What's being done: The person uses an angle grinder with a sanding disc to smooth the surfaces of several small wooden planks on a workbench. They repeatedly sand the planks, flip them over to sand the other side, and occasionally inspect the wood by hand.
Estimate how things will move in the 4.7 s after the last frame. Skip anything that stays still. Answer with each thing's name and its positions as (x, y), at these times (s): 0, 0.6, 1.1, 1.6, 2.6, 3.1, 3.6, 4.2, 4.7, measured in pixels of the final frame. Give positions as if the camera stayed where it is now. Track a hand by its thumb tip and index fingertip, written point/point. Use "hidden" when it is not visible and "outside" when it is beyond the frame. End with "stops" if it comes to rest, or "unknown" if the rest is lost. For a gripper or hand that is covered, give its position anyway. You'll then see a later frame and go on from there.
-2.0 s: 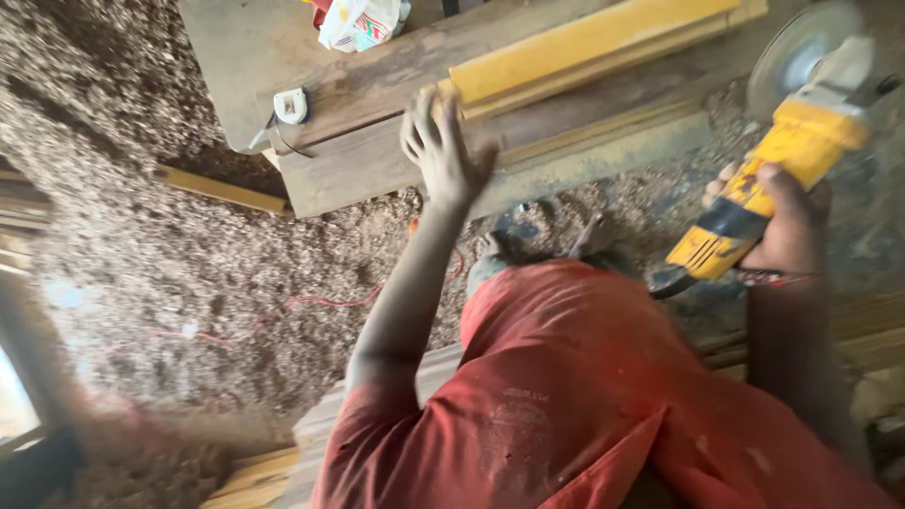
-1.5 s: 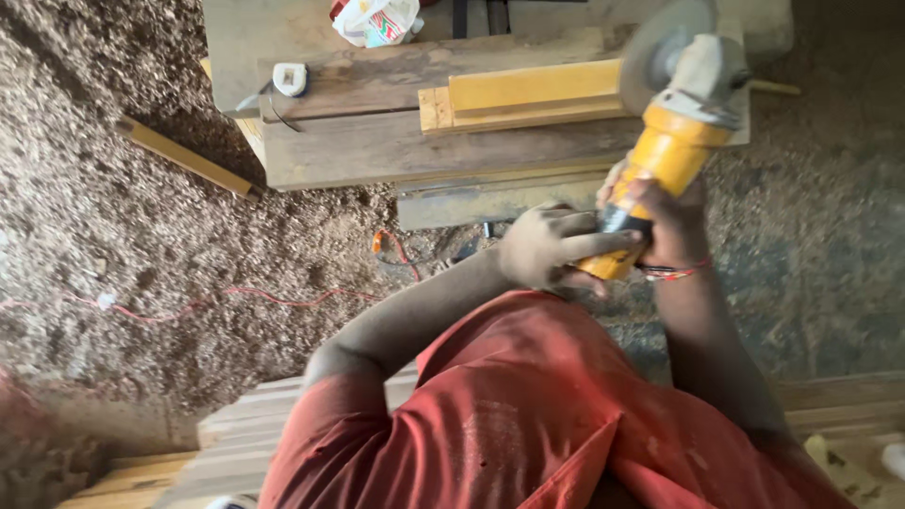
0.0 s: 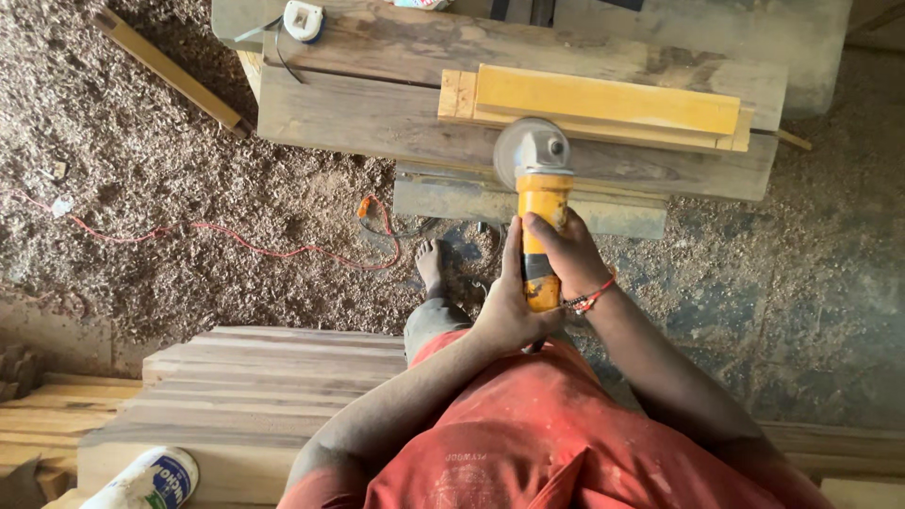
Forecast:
yellow angle grinder with sanding disc: (540, 209) (601, 218) (751, 255) (737, 226) (788, 132) (736, 134) (740, 130) (751, 118) (751, 118)
bundle of short wooden planks: (594, 109) (594, 109) (594, 109) (594, 109) (591, 115) (517, 191) (362, 167) (399, 255) (413, 299)
left hand: (560, 311)/(502, 224) (622, 324)/(562, 228) (686, 336)/(673, 235) (657, 305)/(657, 244) (688, 143)/(657, 97) (564, 175)/(527, 164) (293, 178)/(313, 156) (351, 273)/(371, 251) (357, 295)/(385, 289)
right hand: (530, 218)/(525, 208) (590, 228)/(578, 223) (741, 272)/(724, 250) (694, 243)/(710, 229) (756, 150)/(773, 128) (711, 146)/(729, 142) (725, 134)/(753, 128) (515, 317)/(474, 274) (480, 336)/(448, 301)

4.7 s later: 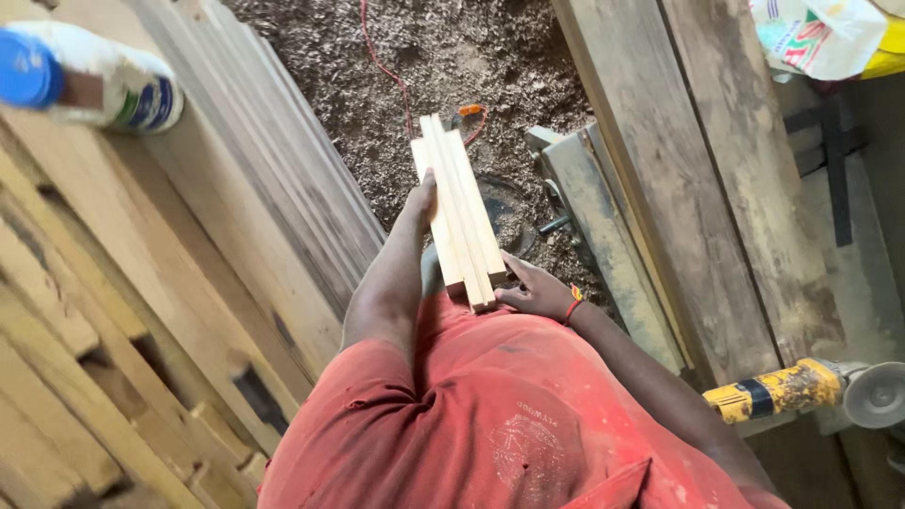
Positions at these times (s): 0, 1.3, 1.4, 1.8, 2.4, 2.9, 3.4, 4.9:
bundle of short wooden planks: (458, 212) (406, 109) (402, 94) outside outside outside outside outside
left hand: (429, 161)/(443, 181) (377, 33)/(406, 36) (374, 25)/(398, 28) outside outside outside outside outside
right hand: (496, 296)/(497, 247) (386, 110)/(416, 46) (391, 66)/(409, 2) outside outside outside outside outside

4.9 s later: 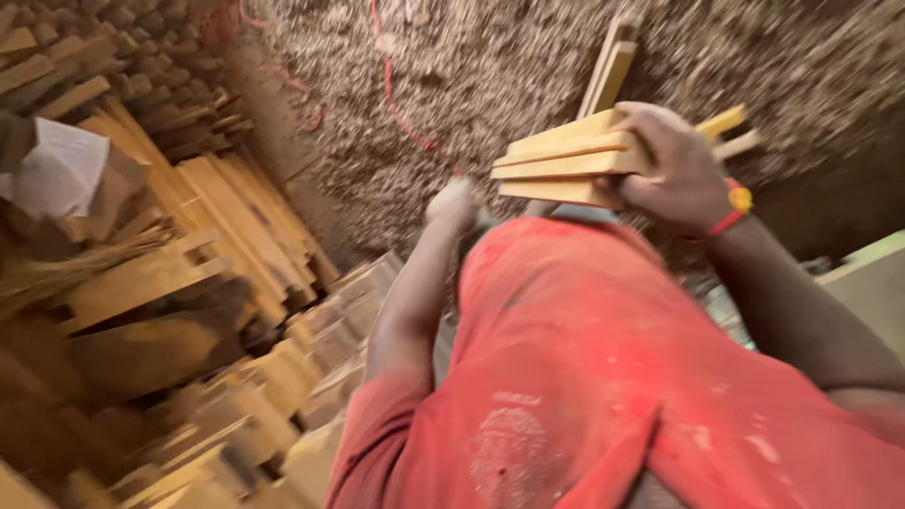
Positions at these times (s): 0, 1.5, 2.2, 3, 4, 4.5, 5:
bundle of short wooden planks: (568, 161) outside stops
wide wooden plank with notched ends: (139, 281) (139, 281) (55, 275) outside (324, 246) (485, 442) outside
left hand: (479, 194)/(472, 192) (384, 211)/(377, 217) (204, 247)/(215, 263) (227, 262)/(229, 258) (468, 168)/(478, 166) (531, 266)/(570, 259) (601, 342)/(635, 309)
right hand: (605, 173)/(617, 131) (586, 136)/(607, 124) (407, 80)/(417, 80) (313, 67)/(323, 63) (432, 158)/(417, 185) (518, 247)/(501, 285) (523, 365)/(541, 348)

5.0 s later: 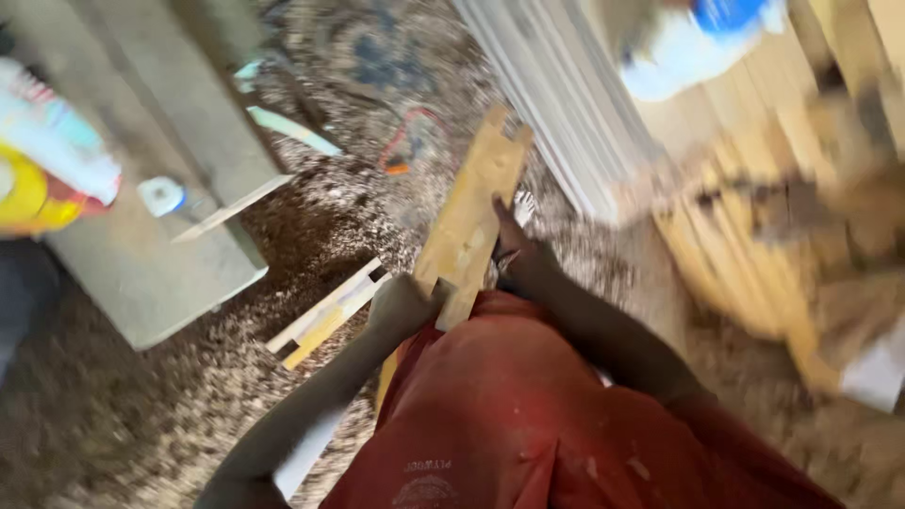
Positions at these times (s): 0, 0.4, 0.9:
wide wooden plank with notched ends: (474, 215) (388, 124) (196, 105)
left hand: (449, 285)/(412, 306) (423, 245)/(392, 265) (329, 192)/(319, 222)
right hand: (497, 196)/(471, 201) (417, 115)/(404, 120) (250, 98)/(256, 102)

